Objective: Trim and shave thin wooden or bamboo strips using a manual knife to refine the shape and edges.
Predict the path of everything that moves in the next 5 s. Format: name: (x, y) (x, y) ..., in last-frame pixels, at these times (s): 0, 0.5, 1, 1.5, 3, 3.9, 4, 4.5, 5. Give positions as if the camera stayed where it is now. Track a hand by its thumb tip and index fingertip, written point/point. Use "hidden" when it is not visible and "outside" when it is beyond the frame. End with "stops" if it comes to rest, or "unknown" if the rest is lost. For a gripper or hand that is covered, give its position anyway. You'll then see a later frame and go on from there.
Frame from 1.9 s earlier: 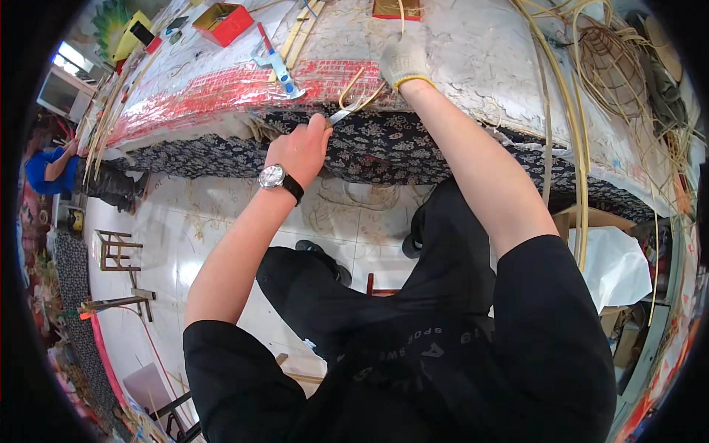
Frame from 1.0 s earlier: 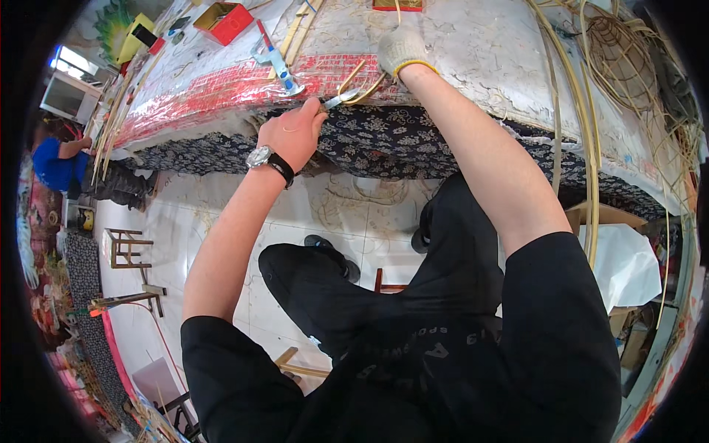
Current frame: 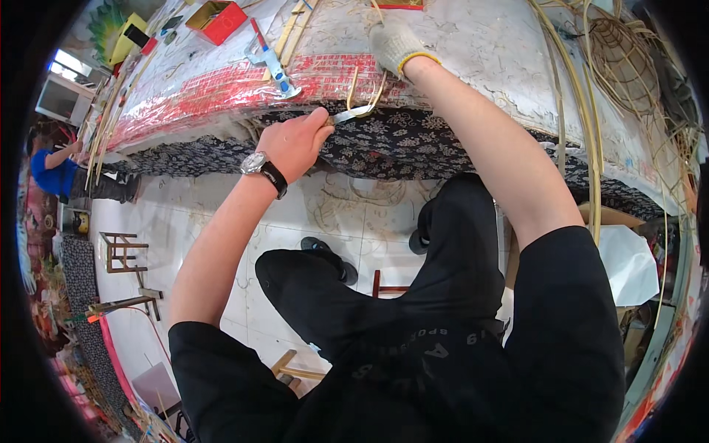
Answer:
knife with yellowish handle: (333, 120) (334, 115) (334, 110) (335, 108) (336, 100) (337, 93) (337, 92) (337, 88) (313, 96)
right hand: (376, 40)/(378, 40) (372, 52)/(372, 49) (369, 53)/(369, 50) (367, 55)/(368, 51) (372, 44)/(373, 46) stops

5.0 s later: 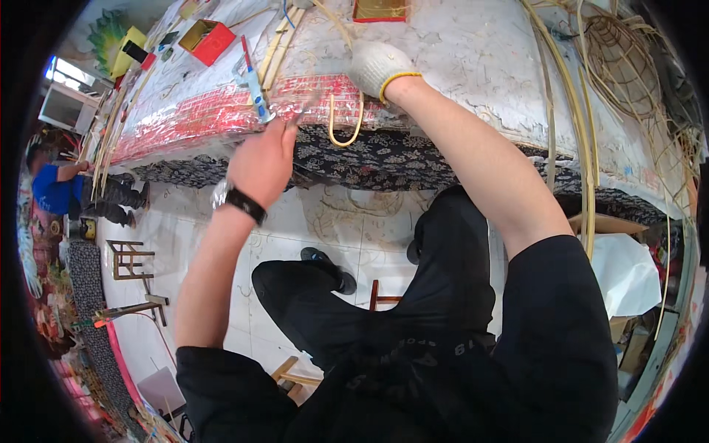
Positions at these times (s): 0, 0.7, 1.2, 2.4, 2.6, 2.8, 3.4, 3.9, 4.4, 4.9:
knife with yellowish handle: (296, 119) (210, 245) (172, 325) (120, 353) (74, 334) (60, 344) hidden hidden (83, 354) (300, 253)
bamboo strip with hooked end: (359, 69) (317, 62) (212, 175) (158, 250) (181, 276) (64, 346) hidden (86, 391) (109, 335) (341, 68)
left hand: (291, 130)/(278, 138) (237, 246)/(243, 227) (206, 337)/(206, 310) (153, 382)/(142, 350) (101, 356)/(96, 323) unknown
right hand: (353, 64)/(357, 65) (289, 22)/(311, 29) (227, 126)/(232, 112) (217, 205)/(215, 221) (237, 231)/(246, 234) (220, 239)/(204, 209) outside (136, 427)/(178, 413) (171, 361)/(189, 345) (315, 25)/(315, 31)

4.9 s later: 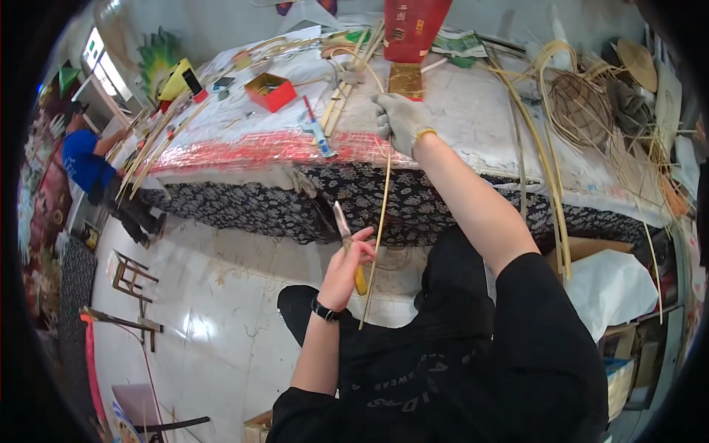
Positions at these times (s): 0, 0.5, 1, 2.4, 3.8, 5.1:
knife with yellowish handle: (349, 244) (384, 218) (409, 189) (361, 191) (360, 211) (365, 177)
bamboo strip with hooked end: (389, 124) (384, 144) (391, 128) (211, 228) (221, 197) (274, 158)
left hand: (354, 241)/(368, 251) (389, 220)/(397, 232) (417, 191)/(420, 190) (261, 309)/(273, 304) (270, 318)/(276, 317) (327, 240)/(326, 236)
right hand: (377, 95)/(376, 99) (393, 113)/(400, 108) (410, 188)/(421, 190) (371, 195)/(372, 191) (360, 222)/(364, 218) (362, 153)/(334, 180)

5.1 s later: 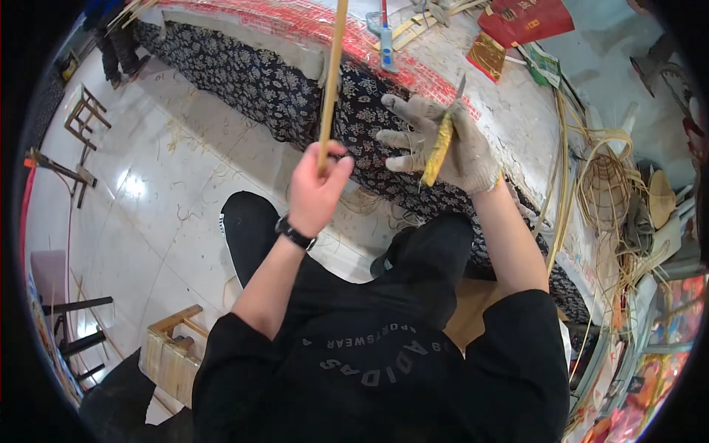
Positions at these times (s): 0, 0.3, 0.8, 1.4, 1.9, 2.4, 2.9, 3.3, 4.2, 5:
knife with yellowish handle: (448, 124) (456, 137) (467, 145) (441, 148) (488, 135) (461, 76) (398, 146) (426, 119) (468, 46) (498, 62)
bamboo strip with hooked end: (339, 33) (367, 30) (330, 25) (377, 22) (326, 10) (309, 31) (243, 26) (245, 23) (422, 52) (482, 79)
left hand: (344, 161)/(343, 155) (386, 161)/(393, 150) (363, 161)/(368, 154) (392, 166)/(390, 160) (357, 155)/(352, 154) (323, 171)/(326, 174) (269, 180)/(279, 184) (217, 209)/(238, 217) (336, 177)/(335, 195) (388, 191)/(394, 204)
right hand: (461, 97)/(410, 103) (481, 117)/(431, 126) (480, 120)/(423, 133) (448, 128)/(393, 134) (487, 126)/(458, 122) (453, 75)/(452, 76) (390, 155)/(395, 159) (415, 130)/(410, 132) (452, 45)/(438, 44) (486, 67)/(481, 79)

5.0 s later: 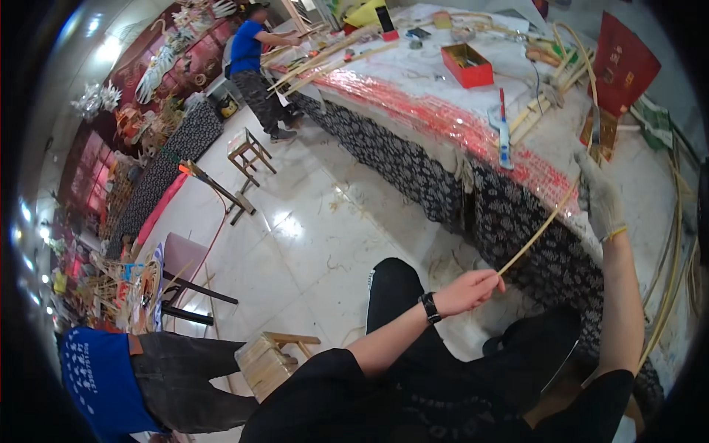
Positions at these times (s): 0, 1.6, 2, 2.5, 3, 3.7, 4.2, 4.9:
knife with yellowish handle: (593, 147) (580, 191) (589, 196) (580, 199) (576, 201) (578, 199) (578, 199) (582, 193)
bamboo strip with hooked end: (583, 168) (556, 178) (578, 177) (575, 165) (572, 169) (565, 186) (557, 205) (556, 200)
left hand: (496, 279)/(501, 291) (542, 228)/(541, 240) (548, 220)/(542, 239) (549, 215)/(545, 233) (548, 220)/(543, 239) (533, 245)/(527, 263) (516, 266)/(509, 286) (512, 264)/(509, 282)
right hand: (581, 156)/(580, 169) (579, 193)/(578, 187) (587, 202)/(591, 197) (580, 206)/(582, 198) (578, 208)/(580, 196) (578, 207)/(580, 198) (578, 208)/(582, 202) (584, 202)/(586, 201)

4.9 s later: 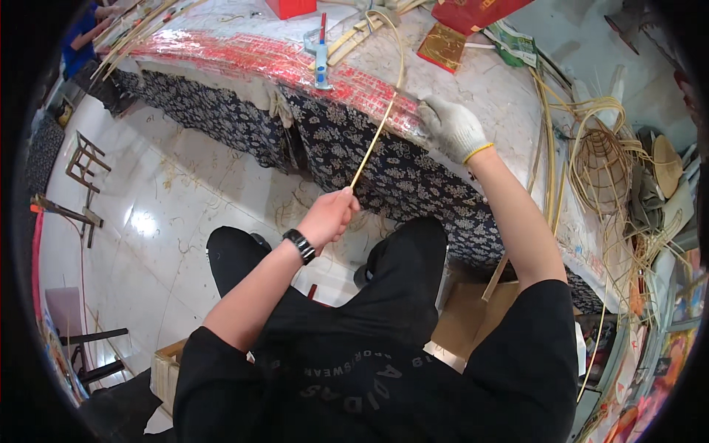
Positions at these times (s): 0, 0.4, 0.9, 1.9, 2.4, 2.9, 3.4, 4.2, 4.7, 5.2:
knife with yellowish handle: (421, 102) (419, 102) (416, 102) (408, 107) (403, 96) (416, 109) stops
bamboo strip with hooked end: (388, 113) (397, 110) (382, 129) (383, 122) (377, 111) (386, 115) (378, 132) (379, 134) (378, 139) (371, 147)
left hand: (350, 191)/(352, 211) (356, 186)/(357, 205) (339, 217)/(339, 236) (348, 154)/(363, 178) (360, 143)/(367, 160) (374, 141)/(373, 155) (361, 163)/(357, 177) (364, 167)/(359, 180) (362, 175)/(358, 188) (354, 190)/(350, 203)
right hand: (424, 111)/(426, 110) (418, 107)/(421, 106) (417, 110)/(420, 105) (412, 108)/(416, 105) (404, 102)/(414, 101) (416, 114)/(427, 113) (415, 114)/(426, 113) (415, 119)/(425, 120) stops

